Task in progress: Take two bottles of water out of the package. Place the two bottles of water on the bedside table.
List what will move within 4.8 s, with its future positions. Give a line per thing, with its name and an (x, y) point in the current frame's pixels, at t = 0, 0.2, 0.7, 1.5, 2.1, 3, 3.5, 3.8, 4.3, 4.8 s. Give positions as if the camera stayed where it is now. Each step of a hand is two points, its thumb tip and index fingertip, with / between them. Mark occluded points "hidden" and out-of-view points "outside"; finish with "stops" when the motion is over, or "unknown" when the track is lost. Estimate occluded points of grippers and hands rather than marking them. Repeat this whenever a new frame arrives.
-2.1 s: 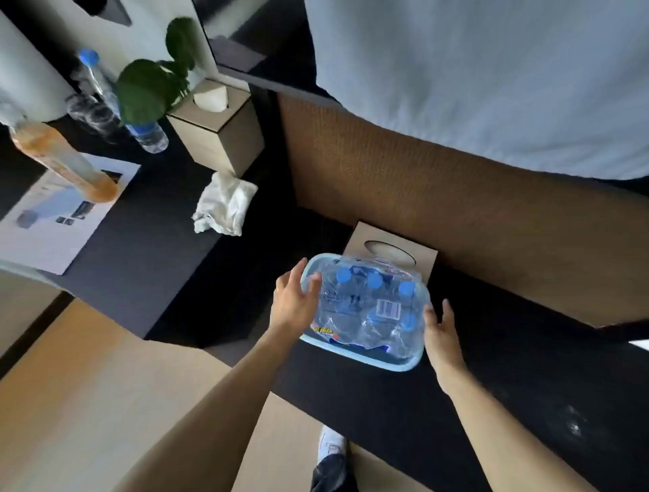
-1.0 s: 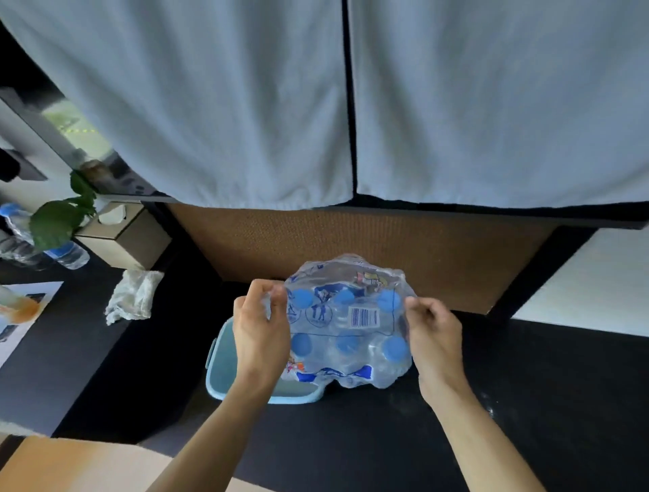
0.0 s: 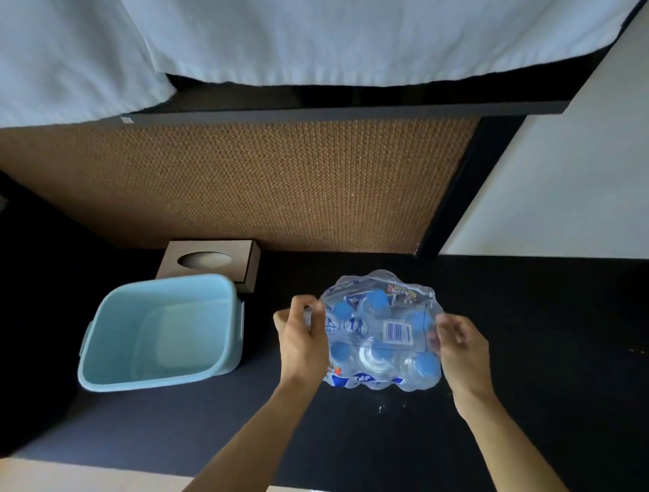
shrink-wrapped water bottle pack: (380, 333) (371, 339) (362, 348) (362, 348) hidden hidden hidden hidden hidden hidden
blue-capped water bottle: hidden (333, 319) (336, 312) (631, 229) hidden hidden hidden hidden hidden hidden
blue-capped water bottle: hidden (370, 315) (370, 311) outside hidden hidden hidden hidden hidden hidden
left hand: (319, 303)/(325, 307) (313, 315)/(306, 313) (348, 319)/(329, 292) outside unknown
right hand: (437, 317)/(431, 322) (436, 322)/(425, 320) (355, 309)/(372, 288) unknown

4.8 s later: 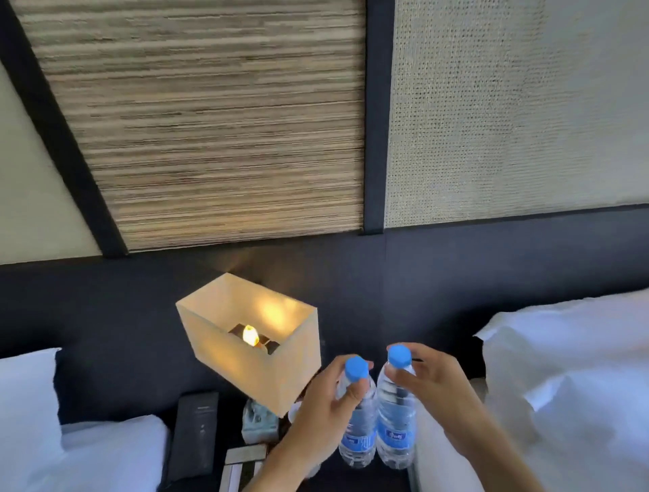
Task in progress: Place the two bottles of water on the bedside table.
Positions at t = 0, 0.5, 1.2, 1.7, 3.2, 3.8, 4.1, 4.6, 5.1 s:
blue-capped water bottle: (357, 416) (342, 393) (337, 382) (338, 378) (337, 375) stops
blue-capped water bottle: (396, 411) (364, 396) (356, 389) (357, 387) (358, 384) (357, 384) stops
left hand: (371, 372)/(374, 362) (349, 389)/(348, 379) (336, 374)/(338, 368) (346, 386)/(336, 370) (343, 385)/(337, 370) (343, 386)/(337, 370) (346, 386)/(336, 374) (344, 388)/(328, 369) (525, 290)/(531, 298)
right hand: (385, 372)/(385, 356) (358, 381)/(359, 374) (349, 373)/(354, 360) (347, 383)/(358, 368) (354, 385)/(357, 370) (350, 388)/(361, 371) (350, 387)/(361, 371) (354, 391)/(364, 373) (575, 299)/(563, 304)

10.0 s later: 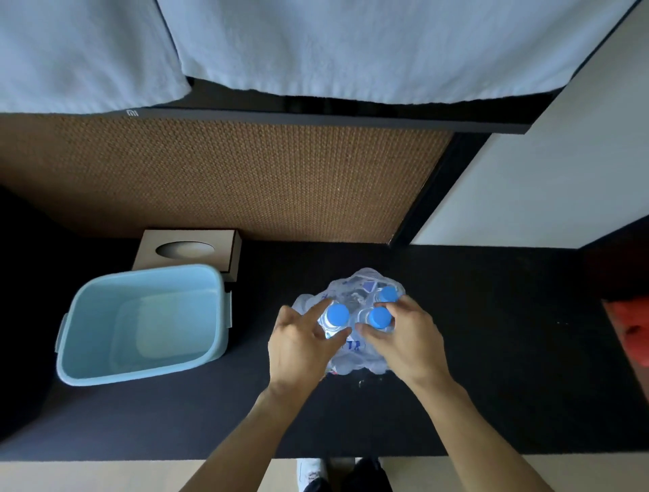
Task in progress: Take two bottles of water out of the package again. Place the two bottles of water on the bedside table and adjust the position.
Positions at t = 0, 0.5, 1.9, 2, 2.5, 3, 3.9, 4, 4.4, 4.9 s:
blue-capped water bottle: (335, 323) (464, 266) hidden hidden hidden hidden hidden hidden hidden hidden
blue-capped water bottle: (374, 323) (547, 328) hidden hidden hidden hidden hidden hidden hidden hidden
left hand: (348, 334)/(331, 299) (615, 293)/(588, 239) unknown
right hand: (357, 323)/(378, 314) outside unknown

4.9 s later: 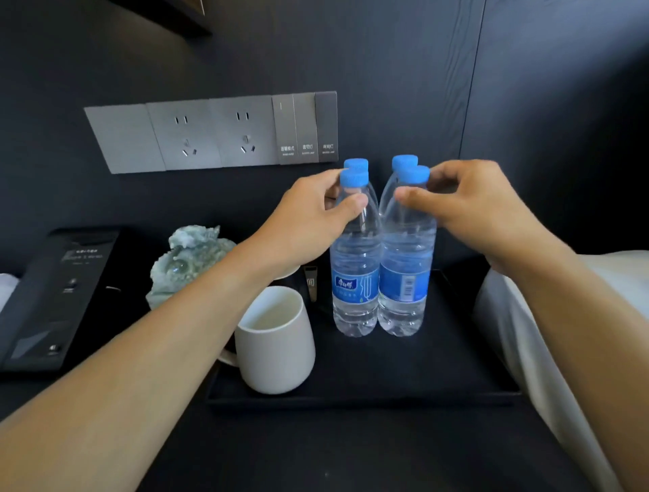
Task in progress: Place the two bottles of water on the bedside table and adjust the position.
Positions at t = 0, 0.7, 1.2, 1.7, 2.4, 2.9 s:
left hand: (357, 198)/(361, 194) (361, 197)/(363, 195) (355, 196)/(361, 190) (360, 194)/(359, 190) (367, 193)/(356, 189) (368, 195)/(346, 178)
right hand: (397, 192)/(409, 197) (400, 197)/(409, 194) (396, 197)/(416, 193) (391, 224)/(410, 189) (397, 226)/(413, 188) (397, 214)/(417, 184)

